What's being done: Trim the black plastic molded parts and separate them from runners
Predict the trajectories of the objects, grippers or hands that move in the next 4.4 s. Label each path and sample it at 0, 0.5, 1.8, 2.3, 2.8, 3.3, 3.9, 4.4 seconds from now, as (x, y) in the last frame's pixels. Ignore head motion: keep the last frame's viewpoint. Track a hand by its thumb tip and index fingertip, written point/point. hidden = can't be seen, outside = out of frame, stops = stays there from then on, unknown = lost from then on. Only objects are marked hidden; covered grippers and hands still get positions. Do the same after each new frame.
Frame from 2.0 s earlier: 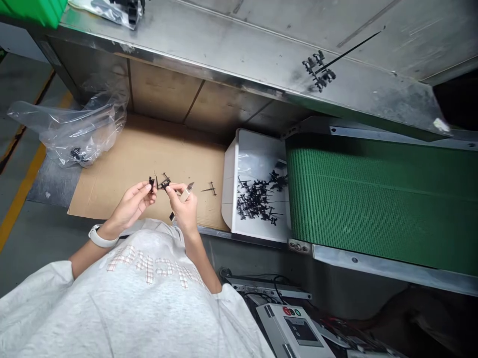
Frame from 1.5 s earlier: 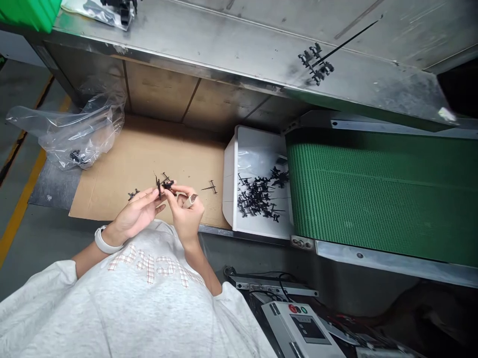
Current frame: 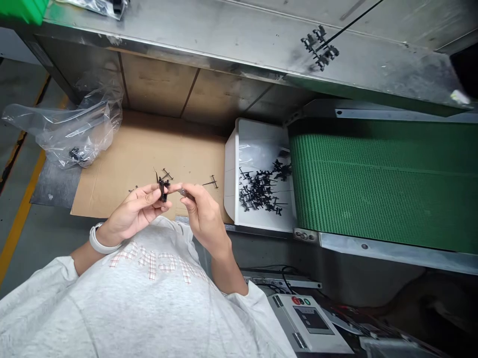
white craft knife: (185, 194) (189, 197) (203, 196) (192, 204) (192, 208) (190, 208) (190, 210) (210, 216)
bunch of black plastic parts: (163, 190) (167, 194) (179, 203) (182, 207) stops
left hand: (162, 191)/(166, 190) (167, 197)/(169, 198) (178, 205)/(185, 210) (179, 209)/(183, 218) (181, 214)/(178, 222) (180, 214)/(174, 223) (181, 213)/(173, 223) (178, 210)/(173, 224)
right hand: (183, 199)/(172, 186) (187, 202)/(179, 189) (201, 199)/(184, 173) (198, 208)/(188, 198) (198, 212)/(190, 202) (198, 212)/(185, 205) (194, 213)/(187, 208) (200, 215)/(187, 221)

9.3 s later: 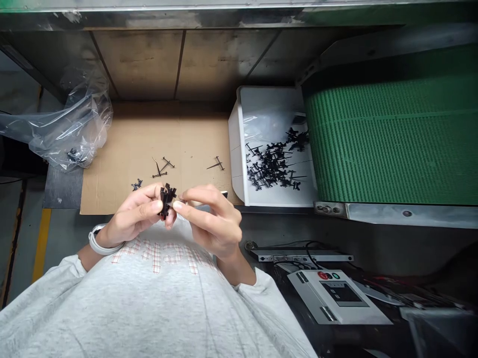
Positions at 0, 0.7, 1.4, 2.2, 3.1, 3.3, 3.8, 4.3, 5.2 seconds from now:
white craft knife: (199, 201) hidden hidden (179, 175) (196, 199) (197, 201) (201, 203) (205, 204) (204, 205)
bunch of black plastic parts: (167, 199) (128, 182) (126, 190) (145, 177) (152, 199) (152, 200) (155, 202) stops
small black plastic part: (139, 183) (139, 183) (140, 184) (155, 173) (167, 195) (166, 197) (170, 199) stops
left hand: (165, 199)/(160, 213) (134, 183)/(126, 189) (131, 187)/(132, 192) (145, 175)/(152, 177) (152, 200)/(164, 208) (152, 201)/(164, 209) (156, 205)/(167, 215) (160, 204)/(169, 214) (157, 206)/(170, 218)
right hand: (188, 206)/(171, 210) (184, 182)/(182, 178) (140, 190)/(139, 183) (170, 177)/(163, 156) (186, 206)/(167, 205) (186, 207)/(167, 206) (188, 209)/(171, 210) (189, 210)/(175, 214) (188, 212)/(175, 215)

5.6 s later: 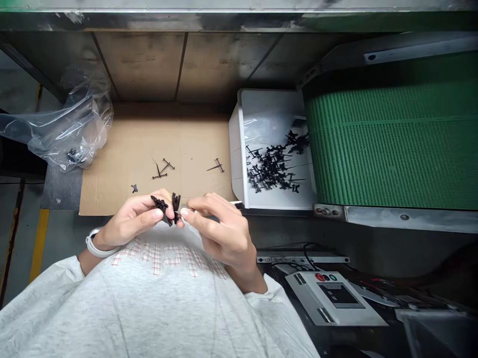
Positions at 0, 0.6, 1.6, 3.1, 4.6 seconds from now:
white craft knife: (209, 210) (211, 208) (192, 210) (194, 204) (161, 179)
bunch of black plastic parts: (161, 208) (160, 205) (161, 206) (157, 198) (132, 178)
small black plastic part: (134, 187) (134, 187) (134, 187) (134, 187) (147, 175)
left hand: (162, 211)/(172, 224) (160, 209)/(172, 219) (160, 210)/(172, 221) (160, 199)/(165, 210) (138, 181)/(138, 174)
right hand: (194, 214)/(180, 218) (194, 210)/(179, 213) (190, 207)/(183, 210) (192, 192)/(180, 186) (147, 182)/(146, 173)

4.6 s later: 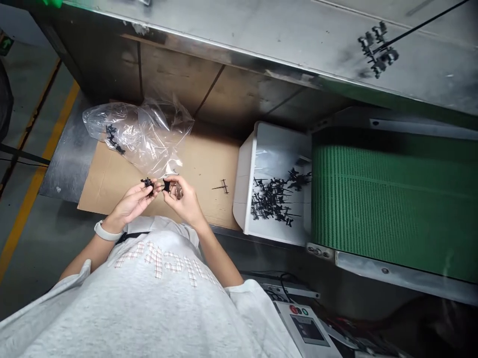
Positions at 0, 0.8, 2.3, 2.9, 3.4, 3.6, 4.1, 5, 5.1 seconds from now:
white craft knife: (178, 192) (203, 208) (205, 215) (211, 227) (214, 230) (218, 234) (216, 237) stops
bunch of black plastic parts: (148, 184) (162, 193) (166, 194) (176, 205) (179, 206) (178, 207) stops
small black plastic part: hidden (171, 201) (174, 206) (180, 217) (183, 219) (183, 219) (182, 222) (182, 226) (182, 227)
small black plastic part: (167, 186) (185, 196) (191, 199) (202, 214) (205, 215) (205, 215) (202, 217) (203, 222) (203, 223)
left hand: (154, 188)/(154, 181) (173, 199)/(177, 190) (175, 200)/(176, 198) (181, 210)/(184, 208) (186, 212)/(186, 209) (184, 213)/(185, 211) (183, 215)/(181, 212) (184, 220)/(180, 217) (184, 220)/(180, 217)
right hand: (164, 192)/(164, 183) (181, 203)/(183, 187) (190, 211)/(192, 190) (191, 227)/(193, 211) (205, 202)/(208, 193) (188, 230)/(201, 226) stops

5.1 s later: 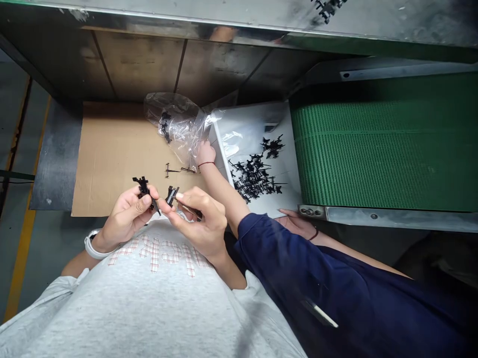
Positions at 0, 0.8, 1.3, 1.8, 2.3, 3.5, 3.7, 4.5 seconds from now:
white craft knife: (191, 209) (191, 211) (189, 210) (187, 210) (195, 200) (200, 164) (201, 161) (214, 167)
bunch of black plastic parts: (144, 188) (144, 188) (142, 188) (142, 186) (146, 183) (142, 175) (142, 169) (165, 148)
small black plastic part: (155, 205) (156, 207) (155, 207) (155, 205) (155, 199) (150, 187) (149, 181) hidden
small black plastic part: (172, 196) (173, 197) (172, 197) (171, 195) (170, 190) (162, 181) (160, 175) (179, 148)
clear plastic bag with black parts: (181, 123) (181, 123) (181, 123) (181, 123) (181, 123) (240, 95) (208, 106) (244, 94)
left hand: (153, 197)/(154, 197) (155, 199)/(154, 199) (153, 197)/(157, 198) (152, 196)/(155, 195) (154, 191)/(155, 190) (150, 180)/(149, 180) (150, 174)/(148, 173) (175, 149)/(170, 151)
right hand: (165, 208)/(173, 202) (163, 211)/(178, 204) (163, 209)/(176, 203) (163, 212)/(177, 206) (178, 198)/(191, 192) (187, 138)/(189, 133) (170, 155)/(171, 153) (209, 165)/(207, 159)

